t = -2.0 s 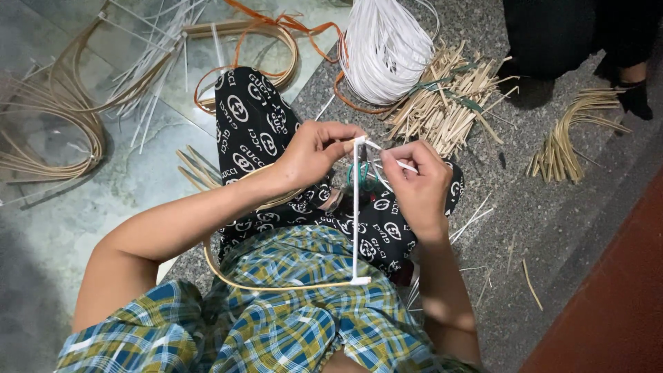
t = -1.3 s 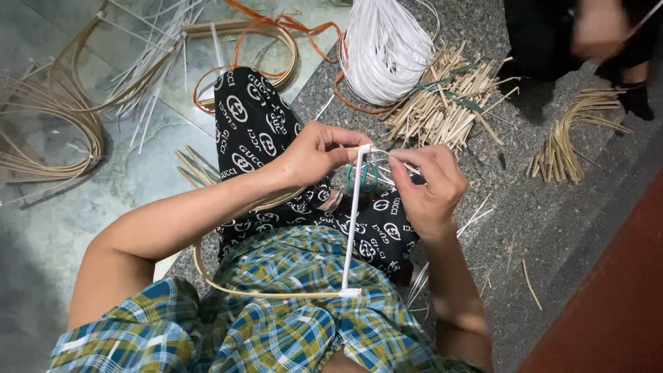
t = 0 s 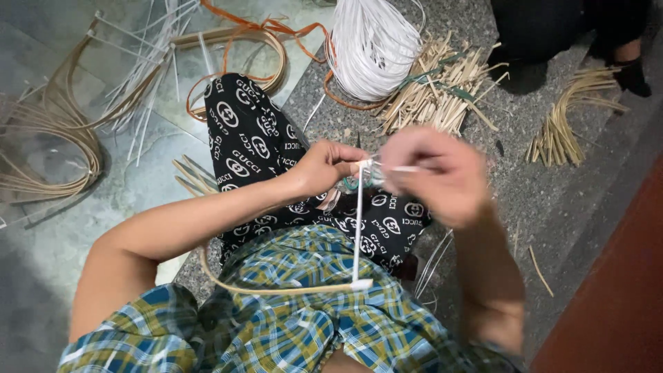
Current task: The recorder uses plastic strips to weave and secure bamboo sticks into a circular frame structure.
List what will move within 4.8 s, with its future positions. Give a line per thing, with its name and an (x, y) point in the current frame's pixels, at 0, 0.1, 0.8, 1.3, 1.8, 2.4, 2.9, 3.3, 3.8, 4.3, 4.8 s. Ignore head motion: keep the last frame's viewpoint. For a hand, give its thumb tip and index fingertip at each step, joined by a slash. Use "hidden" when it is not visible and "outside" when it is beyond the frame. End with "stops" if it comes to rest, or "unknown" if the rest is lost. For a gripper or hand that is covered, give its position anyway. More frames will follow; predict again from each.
U-shaped bamboo frame with white-wrapped crossbar: (358, 223) (363, 219) (318, 220) (343, 269) (325, 278) (338, 218) (310, 14) (294, 28) (261, 4) (301, 30) (319, 62)
green-handled scissors: (357, 178) (357, 178) (357, 178) (357, 178) (357, 178) (357, 178) (357, 178) (357, 178) (348, 172) (346, 202) (347, 189)
short white plastic strip: (402, 168) (435, 168) (329, 147) (332, 158) (273, 140) (352, 120) (365, 145) (328, 157) (353, 64) (340, 145) hidden
left hand: (361, 169)/(373, 164) (362, 166)/(373, 161) (365, 188)/(381, 189) (362, 197)/(379, 190) (362, 209)/(376, 210) (338, 157)/(353, 160) (318, 58)/(331, 56) (322, 86)/(326, 80) (302, 78)/(306, 47) (318, 125)/(326, 115) (318, 147)/(328, 137)
right hand: (384, 178)/(378, 171) (462, 167)/(465, 179) (389, 201)/(385, 198) (409, 197)/(397, 212) (369, 185)/(367, 177) (371, 56)/(372, 62) (418, 169)/(415, 178) (335, 203)/(338, 204) (357, 181)/(359, 169) (337, 202)/(335, 193) (335, 196)/(333, 192)

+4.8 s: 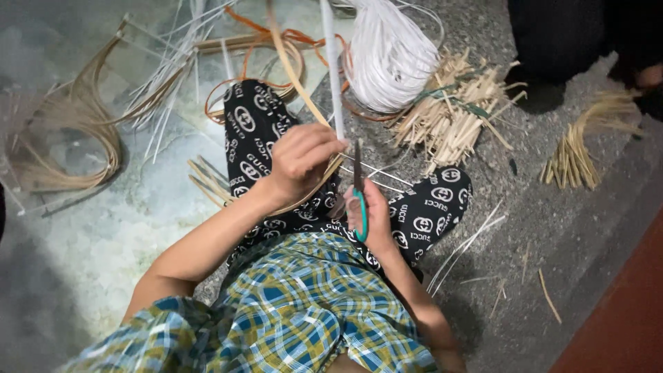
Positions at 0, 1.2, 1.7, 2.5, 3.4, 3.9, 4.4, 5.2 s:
green-handled scissors: (358, 193) (337, 176) (356, 169) (371, 181) stops
long curved bamboo strip: hidden hidden hidden (299, 196) (250, 141) (238, 145) (276, 141) (291, 152)
short straight bamboo stick: hidden hidden hidden hidden (481, 127) (472, 131) (368, 169) (371, 127)
bunch of curved bamboo strips: (275, 207) (275, 207) (252, 205) (306, 194) (266, 210) stops
left hand: (330, 151)/(339, 141) (136, 96)/(140, 87) (318, 170)/(318, 166) (310, 174)/(315, 158) (292, 197)/(302, 191) (317, 227)/(327, 219) (364, 189)/(375, 162) (368, 177)/(384, 140)
right hand: (347, 200)/(345, 196) (358, 182)/(360, 171) (352, 192)/(354, 182) (447, 145)/(450, 141) (453, 122)/(450, 120) (467, 127)/(466, 125) (379, 147)/(370, 153) (401, 173)/(406, 162)

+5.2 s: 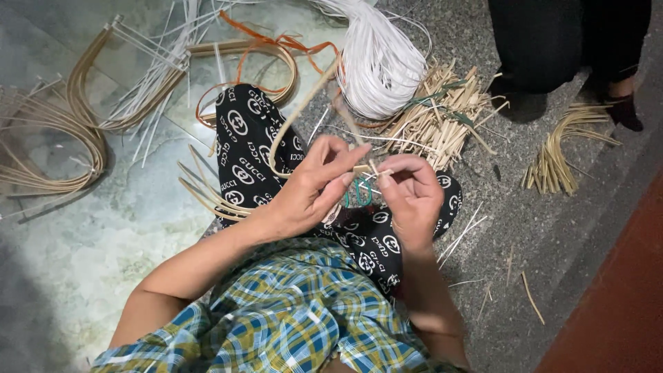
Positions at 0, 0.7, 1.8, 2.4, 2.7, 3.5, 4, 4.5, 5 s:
long curved bamboo strip: (273, 155) (279, 147) (220, 127) (207, 135) (194, 131) (151, 106) (279, 147) (144, 82) (159, 102)
short straight bamboo stick: (354, 133) (373, 116) (348, 203) (341, 204) (328, 190) (304, 143) (381, 185) (231, 76) (303, 115)
long white plastic strip: hidden hidden hidden hidden hidden (578, 228) (359, 141) (375, 179) (311, 191)
left hand: (351, 182)/(367, 146) (351, 188)/(371, 171) (331, 208)/(337, 198) (324, 213)/(336, 204) (314, 198)/(324, 189) (290, 154)/(301, 142) (368, 192)/(381, 186) (228, 90)/(232, 78) (292, 128)/(301, 116)
right hand: (383, 179)/(388, 168) (381, 186)/(386, 172) (361, 210)/(360, 201) (355, 202)/(352, 202) (386, 87)/(385, 80) (599, 220)/(600, 213) (381, 188)/(379, 176) (472, 273)/(471, 267) unknown

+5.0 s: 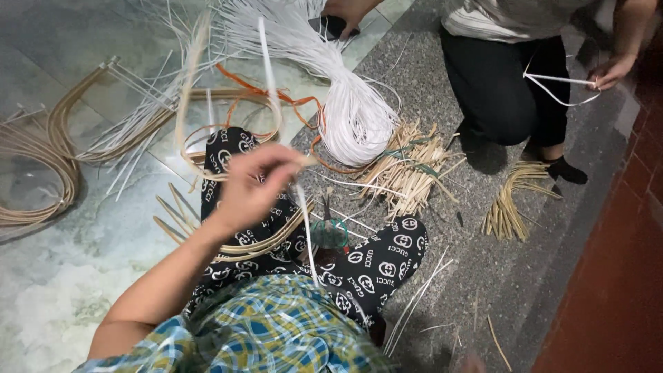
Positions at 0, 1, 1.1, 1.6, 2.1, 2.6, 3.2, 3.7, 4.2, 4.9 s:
long curved bamboo strip: (181, 140) (208, 176) (217, 176) (222, 181) (220, 183) (214, 185) (218, 182) stops
short straight bamboo stick: (306, 161) (323, 198) (325, 196) (325, 201) (326, 202) (326, 205) (324, 202) (325, 203) (333, 202) hidden
long white plastic strip: (308, 228) (360, 189) (360, 188) (356, 188) (349, 211) (344, 191) (348, 193) (348, 190) (356, 189) (341, 221)
left hand: (295, 171)/(304, 162) (313, 206)/(321, 197) (315, 204)/(324, 194) (315, 210)/(324, 198) (317, 211)/(325, 197) (315, 211)/(325, 197) (319, 209)/(328, 198) (317, 209)/(327, 199) (322, 208)/(333, 198) (324, 226)/(325, 219)

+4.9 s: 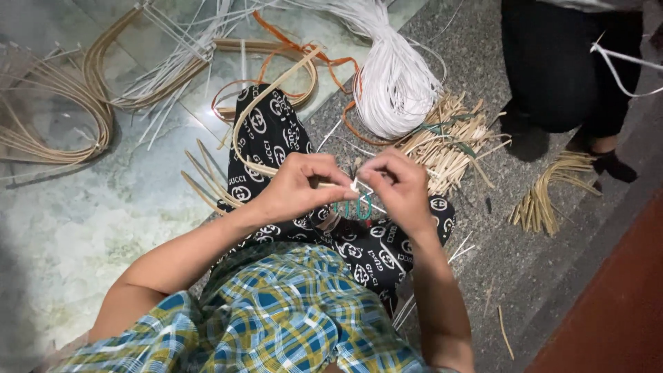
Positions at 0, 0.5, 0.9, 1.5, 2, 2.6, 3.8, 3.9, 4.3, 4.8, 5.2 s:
long curved bamboo strip: (236, 135) (236, 127) (235, 132) (238, 123) (226, 107) (226, 92) (285, 155) (283, 139) (290, 99) (304, 88) (292, 102)
short straight bamboo stick: hidden hidden hidden hidden hidden hidden (381, 217) (386, 227) (387, 185) (374, 76) (408, 141)
long white plastic strip: (368, 194) (359, 177) (383, 196) (402, 190) (412, 225) (412, 231) (398, 216) (414, 230) (453, 201) (373, 208) (405, 173)
left hand: (348, 197)/(350, 190) (348, 192)/(342, 189) (345, 184)/(352, 181) (347, 195)/(362, 187) (358, 199)/(363, 192) (356, 199)/(371, 188) (340, 222)/(356, 212) (330, 220)/(357, 211) (292, 167)/(304, 159) (272, 105)/(277, 98) (353, 161)/(358, 152)
right hand: (363, 175)/(364, 170) (363, 170)/(369, 167) (357, 194)/(358, 200) (377, 148)/(367, 160) (382, 194)/(371, 198) (386, 203)/(371, 201) (392, 221)/(396, 210) (406, 239)/(412, 229) (474, 216)/(467, 209) (525, 309)/(528, 310) (424, 222)/(432, 209)

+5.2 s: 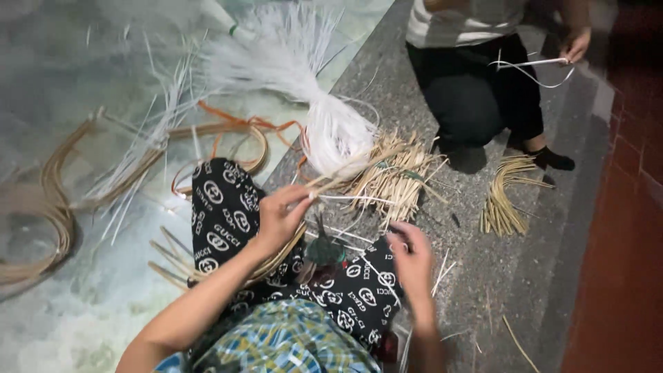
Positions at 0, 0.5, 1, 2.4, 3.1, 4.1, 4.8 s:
long curved bamboo strip: (232, 162) (225, 178) (219, 192) (171, 185) (180, 187) (176, 192) (174, 190)
short straight bamboo stick: (352, 169) (346, 159) (268, 184) (268, 183) (277, 167) (265, 171) (249, 183)
long white plastic strip: (357, 198) (358, 177) (248, 240) (260, 166) (216, 219) (223, 229) (286, 161)
left hand: (309, 199)/(310, 190) (288, 194)/(291, 182) (224, 244)/(225, 230) (210, 232)/(207, 219) (221, 238)/(216, 222) (217, 237)/(212, 221) (191, 237)/(187, 221)
right hand: (393, 239)/(397, 225) (308, 197)/(310, 183) (256, 244)/(247, 249) (308, 117)/(307, 114) (207, 202)/(208, 200) (223, 228)/(221, 223) (358, 109)/(357, 105)

